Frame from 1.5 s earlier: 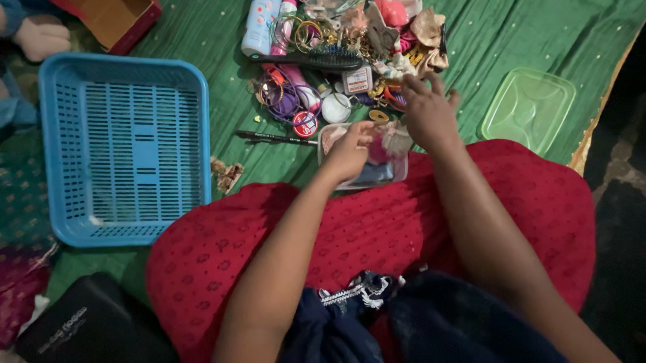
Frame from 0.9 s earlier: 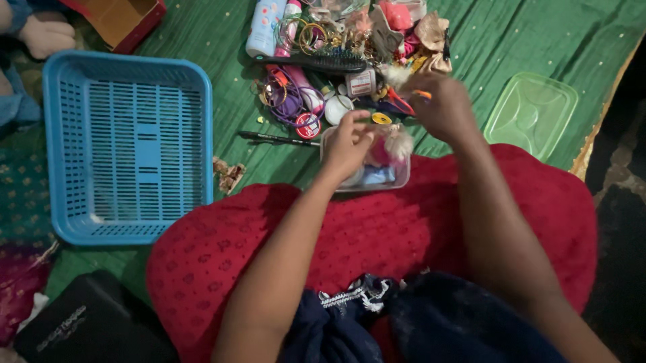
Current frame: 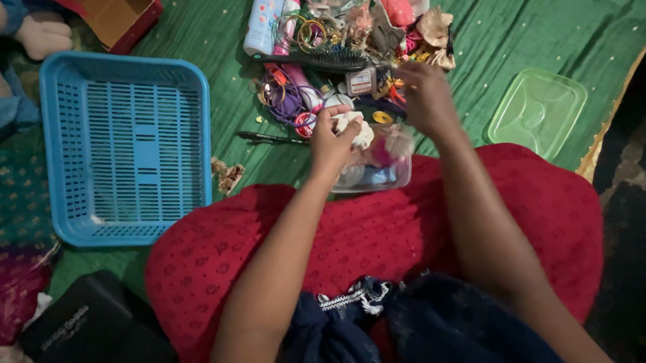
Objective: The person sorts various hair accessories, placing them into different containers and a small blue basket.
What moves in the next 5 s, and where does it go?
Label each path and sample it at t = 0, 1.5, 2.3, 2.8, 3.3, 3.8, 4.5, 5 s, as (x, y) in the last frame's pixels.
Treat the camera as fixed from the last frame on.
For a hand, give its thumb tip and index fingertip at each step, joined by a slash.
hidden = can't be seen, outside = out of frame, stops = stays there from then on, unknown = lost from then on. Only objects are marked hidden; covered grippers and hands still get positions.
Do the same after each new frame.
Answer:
white patterned scrunchie: (351, 128) (354, 110) (375, 115) (361, 124) (374, 170) (372, 168) (374, 153) (374, 153)
left hand: (360, 120)/(348, 109) (350, 107)/(341, 92) (365, 125)/(351, 104) (354, 124)/(348, 114) (362, 175)/(374, 159) (362, 171)/(373, 161) (359, 178)/(364, 171) (364, 198)/(369, 194)
right hand: (403, 86)/(390, 71) (375, 123)/(376, 117) (383, 115)/(385, 99) (370, 130)/(367, 110) (391, 171)/(382, 161) (402, 175)/(383, 155) (413, 163)/(402, 158) (408, 160)/(411, 134)

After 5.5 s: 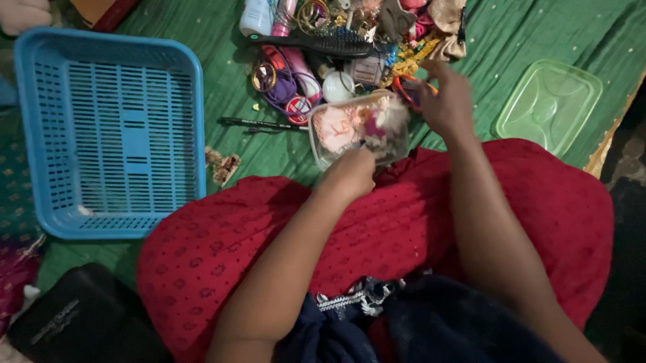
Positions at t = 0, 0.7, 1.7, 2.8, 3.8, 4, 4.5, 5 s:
yellow scrunchie: (406, 65) (406, 65) (406, 65) (439, 63) (388, 84) (377, 96) (378, 118) (381, 146)
orange plastic hairbands: (412, 92) (427, 92) (470, 87) stops
left hand: (366, 180)/(369, 168) (362, 130)/(359, 125) (366, 131)/(361, 124) (364, 126)/(355, 103) (373, 105)/(371, 87) (370, 108)/(369, 99) (365, 117)/(365, 114) (363, 148)/(363, 133)
right hand: (416, 80)/(422, 60) (427, 91)/(444, 69) (416, 114)/(414, 71) (418, 108)/(410, 72) (404, 73)/(401, 63) (395, 83)/(392, 71) (402, 114)/(398, 106) (407, 130)/(402, 122)

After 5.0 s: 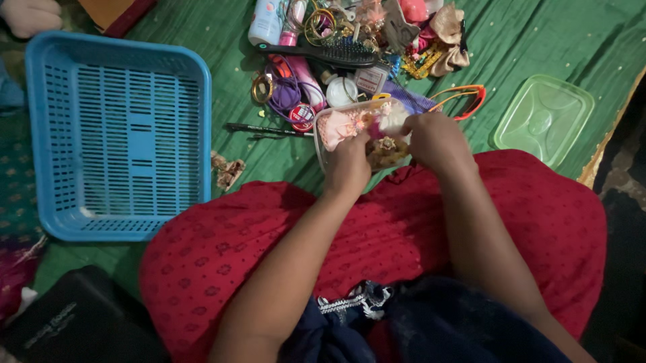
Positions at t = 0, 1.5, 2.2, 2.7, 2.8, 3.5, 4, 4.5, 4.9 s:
blue scrunchie: (394, 64) (394, 64) (394, 64) (394, 64) (387, 64) (472, 57) (525, 29) (487, 49) (419, 105)
left hand: (367, 154)/(367, 140) (365, 164)/(364, 163) (377, 141)/(373, 141) (373, 140)/(369, 141) (374, 140)/(369, 142) (381, 131)/(375, 131) (380, 134)/(376, 128) (381, 130)/(384, 104) (396, 116)/(397, 101)
right hand: (410, 138)/(404, 131) (405, 154)/(391, 149) (419, 89)/(418, 65) (396, 98)/(381, 66) (391, 88)/(384, 60) (482, 62)/(494, 41) (526, 53)/(557, 35) (503, 52)/(526, 23) (439, 93)/(439, 69)

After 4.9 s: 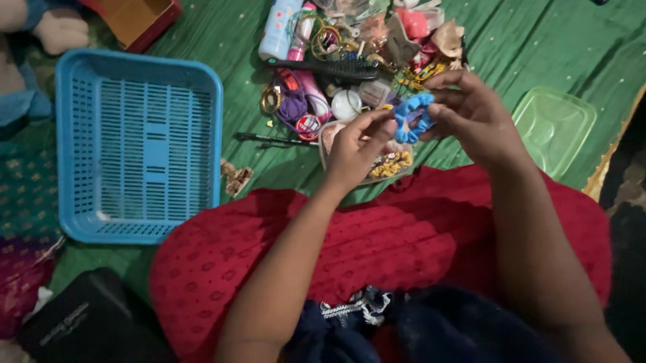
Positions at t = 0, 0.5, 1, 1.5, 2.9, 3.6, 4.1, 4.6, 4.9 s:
blue scrunchie: (413, 118) (398, 138) (392, 150) (392, 161) stops
beige satin bow: (448, 47) (448, 47) (448, 47) (448, 47) (448, 47) (446, 59) (394, 102) (367, 113) (358, 104)
left hand: (392, 129)/(394, 115) (387, 148)/(387, 141) (368, 154)/(368, 140) (377, 158)/(379, 151) (379, 153)/(380, 149) (382, 158)/(382, 146) (385, 129)/(374, 101) (371, 121)/(368, 108) (360, 111)/(349, 91)
right hand: (432, 107)/(432, 85) (409, 128)/(405, 115) (416, 142)/(411, 133) (414, 158)/(407, 158) (455, 116)/(449, 96) (469, 72)/(469, 65) (425, 97)/(426, 85) (384, 110)/(380, 83) (378, 115)/(376, 101)

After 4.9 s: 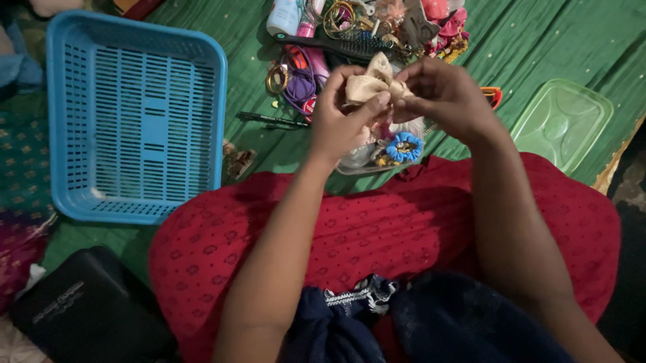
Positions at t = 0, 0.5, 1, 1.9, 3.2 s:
beige satin bow: (376, 87) (355, 123) (369, 129) (376, 121) (376, 117)
pink satin scrunchie: (452, 26) (452, 26) (452, 26) (452, 26) (350, 166)
left hand: (380, 95)/(369, 73) (357, 123)/(353, 109) (360, 123)/(367, 111) (367, 119)/(365, 104) (354, 101)/(334, 65)
right hand: (398, 100)/(395, 85) (368, 122)/(366, 116) (374, 109)/(380, 101) (454, 75)/(443, 49) (363, 147)/(357, 134)

